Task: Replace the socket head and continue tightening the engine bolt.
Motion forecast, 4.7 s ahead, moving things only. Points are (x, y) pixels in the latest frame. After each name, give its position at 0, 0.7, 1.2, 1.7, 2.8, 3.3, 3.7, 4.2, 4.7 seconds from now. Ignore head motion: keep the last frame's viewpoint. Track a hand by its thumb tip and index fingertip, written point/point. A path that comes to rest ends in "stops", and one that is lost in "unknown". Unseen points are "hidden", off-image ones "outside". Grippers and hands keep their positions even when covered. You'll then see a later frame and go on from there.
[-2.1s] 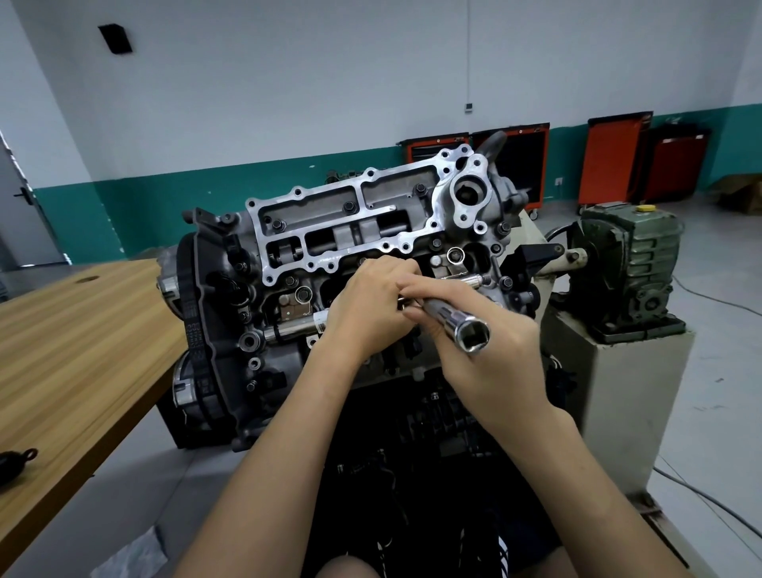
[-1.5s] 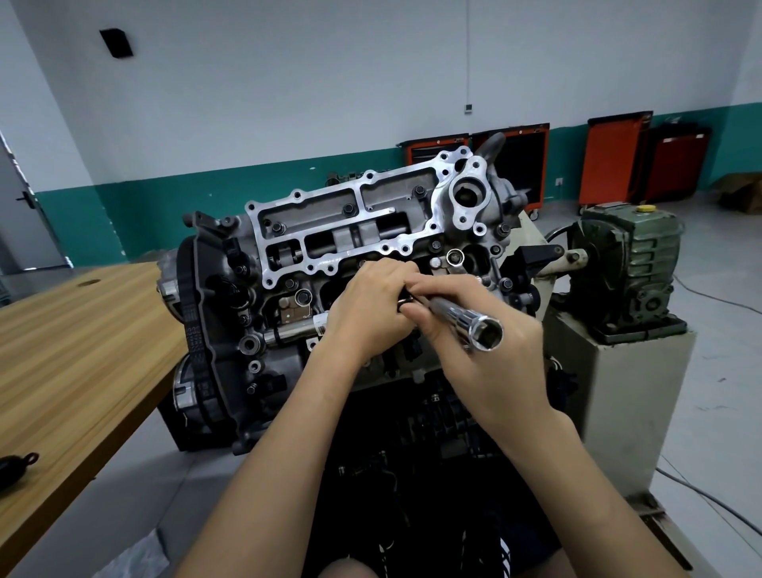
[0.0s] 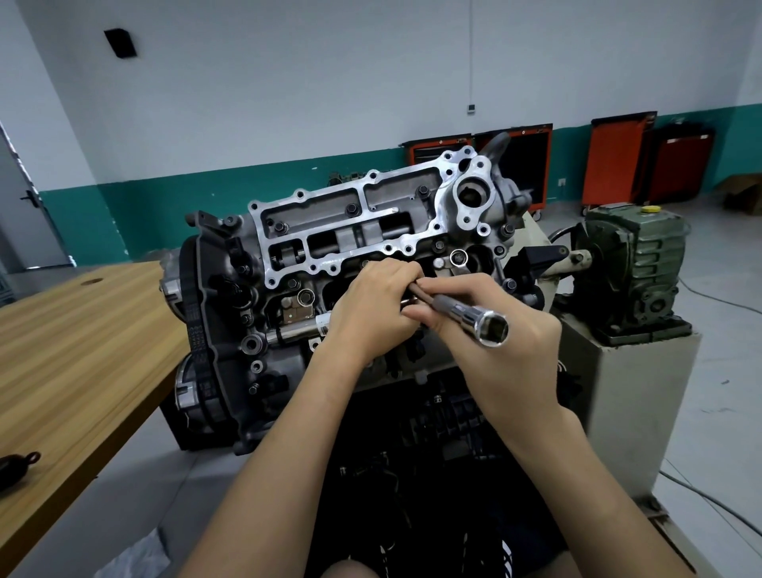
chrome socket extension bar: (451, 309) (444, 316) (443, 320) (441, 320) (441, 325) (435, 325) (428, 333) (438, 328) (435, 326)
right hand: (419, 305)/(429, 283) (415, 313)/(424, 285) (412, 312)/(423, 284) (416, 320)/(413, 285) (412, 314)/(418, 284) (414, 322)/(405, 286) (404, 327)/(398, 295) (410, 321)/(408, 294) (410, 317)/(418, 289)

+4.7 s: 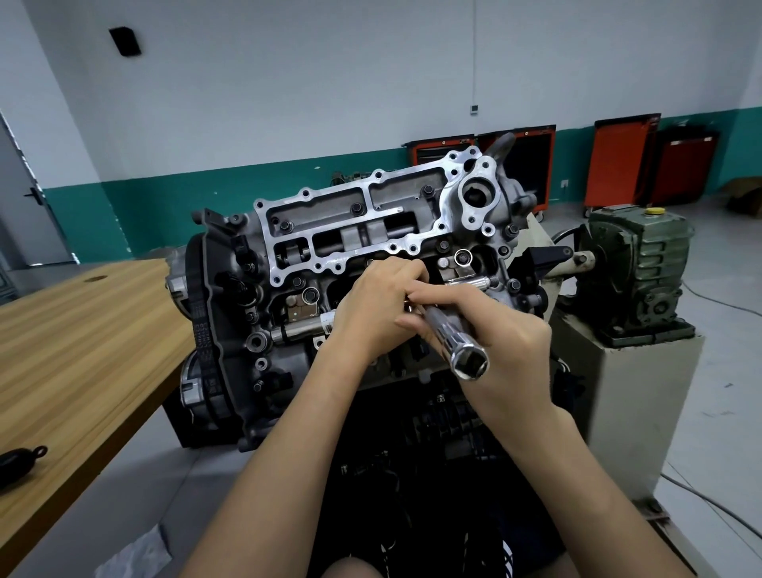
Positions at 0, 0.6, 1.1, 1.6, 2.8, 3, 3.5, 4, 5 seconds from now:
right hand: (416, 315)/(424, 288) (416, 322)/(408, 291) (419, 319)/(421, 289) (412, 315)/(422, 289) (418, 316)/(425, 286) (424, 321)/(419, 287) (418, 316)/(426, 287) stops

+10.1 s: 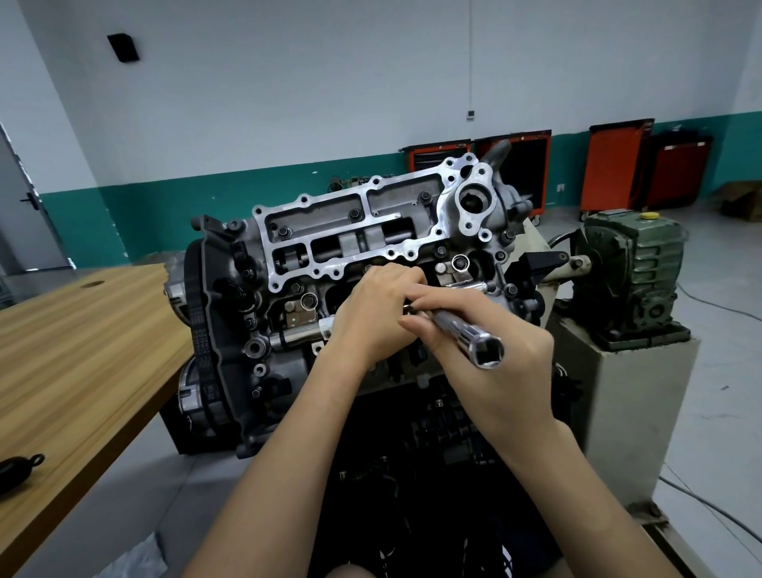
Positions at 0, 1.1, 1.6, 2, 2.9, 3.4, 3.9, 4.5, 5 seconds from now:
chrome socket extension bar: (450, 324) (443, 329) (443, 325) (443, 326) (435, 325) (439, 328) stops

